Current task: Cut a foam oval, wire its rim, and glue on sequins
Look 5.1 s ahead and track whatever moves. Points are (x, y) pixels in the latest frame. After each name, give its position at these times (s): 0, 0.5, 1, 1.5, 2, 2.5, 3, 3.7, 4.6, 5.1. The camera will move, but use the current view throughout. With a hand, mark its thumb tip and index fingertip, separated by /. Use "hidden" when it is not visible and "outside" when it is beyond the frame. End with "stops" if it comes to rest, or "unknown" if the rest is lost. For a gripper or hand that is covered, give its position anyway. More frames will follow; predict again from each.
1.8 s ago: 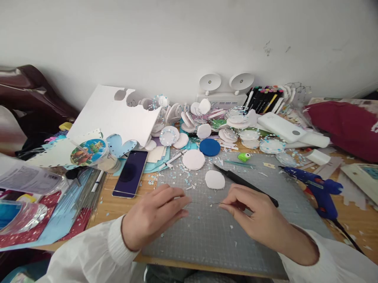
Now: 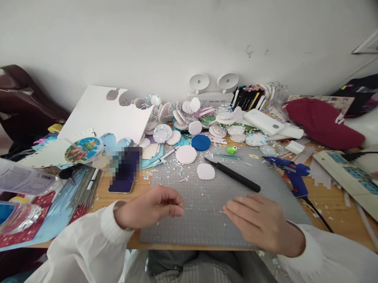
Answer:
thin silver wire: (203, 210) (207, 171) (235, 198) (190, 207) (188, 209) (199, 206) (197, 203) (184, 205) (197, 203) (191, 201)
right hand: (231, 212)/(228, 221) (228, 173)/(227, 180) (260, 220)/(266, 229) (225, 220)/(228, 229) (214, 216)/(213, 230) (214, 212)/(210, 216) (227, 208)/(233, 223) (222, 203)/(226, 212) (239, 214)/(225, 212) (228, 203)/(235, 215)

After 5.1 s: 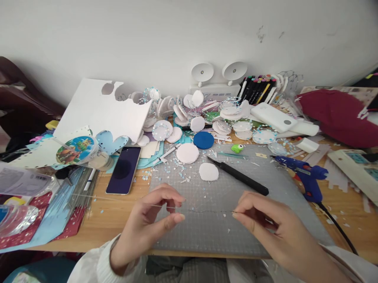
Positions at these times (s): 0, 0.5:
left hand: (182, 215)/(184, 207) (185, 216)/(191, 212)
right hand: (235, 213)/(242, 226) (225, 221)/(222, 231)

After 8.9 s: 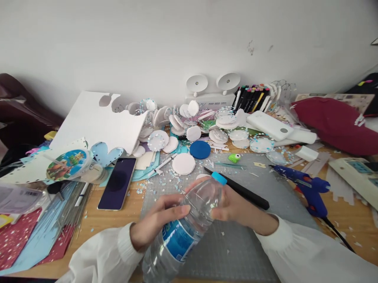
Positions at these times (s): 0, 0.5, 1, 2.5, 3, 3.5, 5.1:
thin silver wire: (201, 211) (200, 212) (199, 211) (225, 181) (229, 173) (229, 177) (219, 183)
clear water bottle with blue label: (182, 232) (183, 227) (182, 226) hidden hidden (41, 224) (41, 224)
black craft knife: (239, 188) (239, 188) (239, 188) (239, 188) (241, 180) (236, 175) (239, 175)
right hand: (212, 218)/(194, 191) (213, 224)/(197, 194) (214, 211)/(198, 184) (241, 165)/(225, 171) (246, 160)/(232, 164) (256, 163)/(237, 170) (222, 186)/(226, 181)

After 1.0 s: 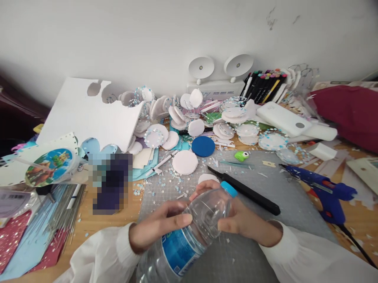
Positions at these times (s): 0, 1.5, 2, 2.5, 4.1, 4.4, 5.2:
thin silver wire: (204, 224) (234, 187) (238, 178) (239, 184) (228, 191) (228, 184) (239, 189)
clear water bottle with blue label: (184, 242) hidden hidden (20, 238) stops
black craft knife: (246, 191) (246, 191) (249, 182) (243, 177) (246, 175) stops
right hand: (222, 228)/(202, 190) (254, 170)/(235, 177) (260, 163)/(242, 167) (273, 168)/(250, 175) (230, 192)/(235, 187) (229, 188)/(231, 175) (238, 177)/(235, 179)

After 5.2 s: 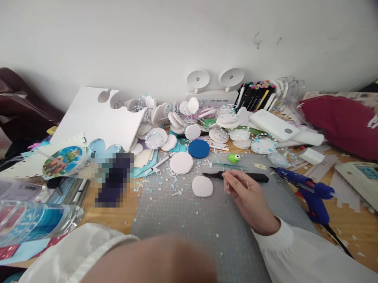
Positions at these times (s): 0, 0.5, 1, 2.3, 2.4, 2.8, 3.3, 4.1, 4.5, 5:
thin silver wire: (227, 186) (234, 180) (221, 188) (199, 204) (198, 204) (203, 197) (201, 197) (198, 204) (199, 201) (202, 191)
white foam oval: (202, 186) (202, 186) (192, 186) (186, 209) (184, 207) (182, 203) (183, 201) (187, 206) (189, 206) (180, 196)
right hand: (226, 174)/(224, 177) (225, 174)/(223, 179) (207, 178)/(208, 185) (192, 190)/(201, 198) (194, 190)/(200, 196) (199, 187)/(199, 190) (200, 189)/(204, 194) (196, 190)/(200, 193) (198, 188)/(201, 191) (222, 173)/(203, 182)

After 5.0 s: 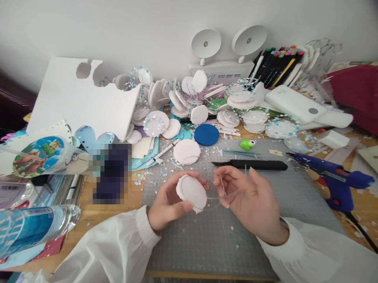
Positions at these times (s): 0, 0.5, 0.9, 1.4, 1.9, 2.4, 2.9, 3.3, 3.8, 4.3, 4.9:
thin silver wire: (220, 187) (210, 192) (211, 192) (209, 193) (210, 194) (209, 194) (225, 166) (236, 149) (231, 177) stops
white foam oval: (192, 193) (186, 192) (188, 194) (192, 197) (195, 199) (190, 196) (187, 180) (186, 191) (182, 195) (177, 188) (180, 189)
black craft knife: (250, 164) (250, 164) (250, 164) (250, 164) (250, 164) (250, 164) (250, 164) (250, 164) (247, 169) (251, 174) (243, 167)
left hand: (195, 209)/(198, 176) (188, 215)/(194, 171) (192, 222)/(196, 172) (195, 225)/(197, 174) (198, 228)/(203, 180) (192, 224)/(198, 181) (191, 196)/(187, 159) (179, 203)/(192, 169) (169, 186)/(201, 179) (178, 192)/(184, 171) (183, 197)/(185, 170)
right hand: (246, 165)/(220, 175) (216, 195)/(215, 173) (218, 193)/(216, 174) (216, 193)/(212, 174) (216, 194)/(208, 179) (214, 188)/(211, 175) (233, 169)/(232, 160) (246, 153)/(246, 147) (244, 172)/(241, 162) (254, 180)/(243, 166) (230, 169)/(232, 169)

